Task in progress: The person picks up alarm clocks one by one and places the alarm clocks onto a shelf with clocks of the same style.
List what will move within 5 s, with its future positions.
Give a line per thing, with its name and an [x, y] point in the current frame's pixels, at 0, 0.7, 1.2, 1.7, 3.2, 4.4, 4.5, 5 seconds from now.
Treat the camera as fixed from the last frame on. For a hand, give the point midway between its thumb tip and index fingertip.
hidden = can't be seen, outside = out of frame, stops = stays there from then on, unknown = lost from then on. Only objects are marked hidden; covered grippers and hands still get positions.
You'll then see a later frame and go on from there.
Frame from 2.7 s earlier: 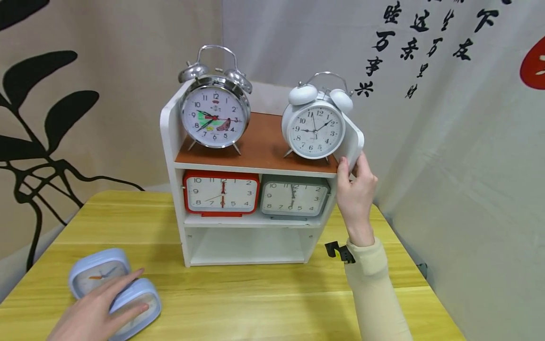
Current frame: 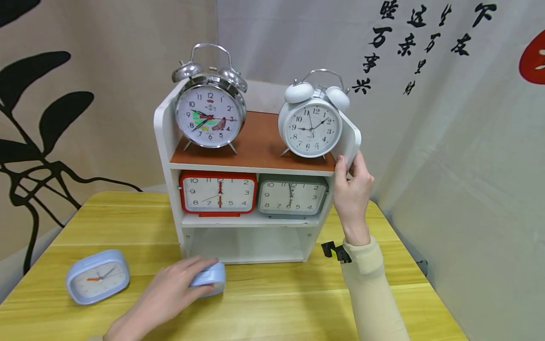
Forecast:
small square light blue alarm clock: [203, 279] [214, 260] [216, 252] [217, 250] [216, 244] [212, 241] stops
left hand: [212, 274] [222, 255] [223, 249] [225, 246] [215, 242] [212, 235] [212, 235] [220, 240]

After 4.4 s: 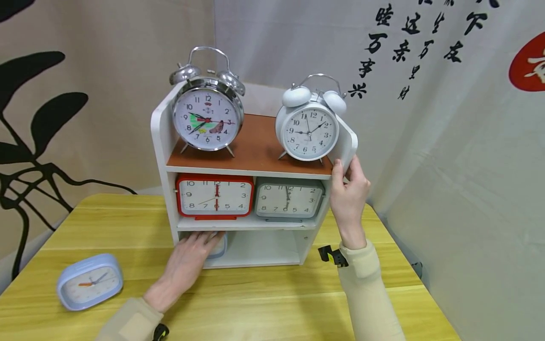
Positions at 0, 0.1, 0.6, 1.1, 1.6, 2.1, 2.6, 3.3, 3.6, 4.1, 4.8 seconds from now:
left hand: [208, 238] [208, 238] [217, 243] [216, 259] [200, 267] [169, 265] [126, 256] [100, 264] [97, 268] stops

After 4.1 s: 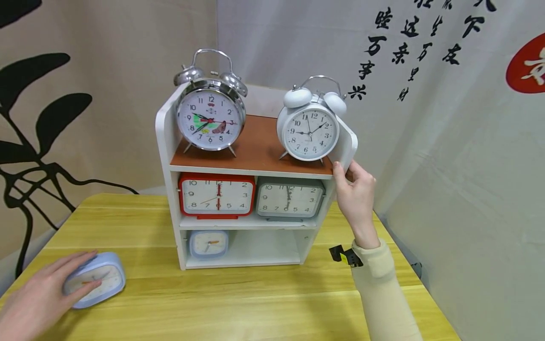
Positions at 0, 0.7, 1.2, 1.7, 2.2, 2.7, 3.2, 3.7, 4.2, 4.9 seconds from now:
rounded rectangular light blue alarm clock: [95, 279] [96, 281] [114, 282] [145, 281] [174, 281] [200, 279] [223, 275] [241, 270] [256, 265] [268, 252]
left hand: [94, 267] [98, 268] [115, 274] [147, 276] [176, 276] [201, 275] [225, 271] [243, 266] [258, 261] [270, 248]

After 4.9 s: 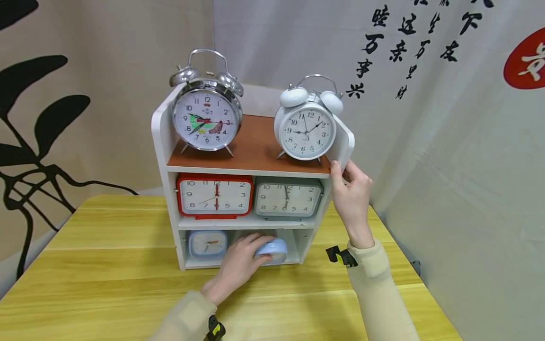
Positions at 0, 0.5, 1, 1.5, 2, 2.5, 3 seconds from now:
left hand: [269, 248] [274, 244] [275, 242] [276, 241] [278, 240] [279, 239] [290, 253]

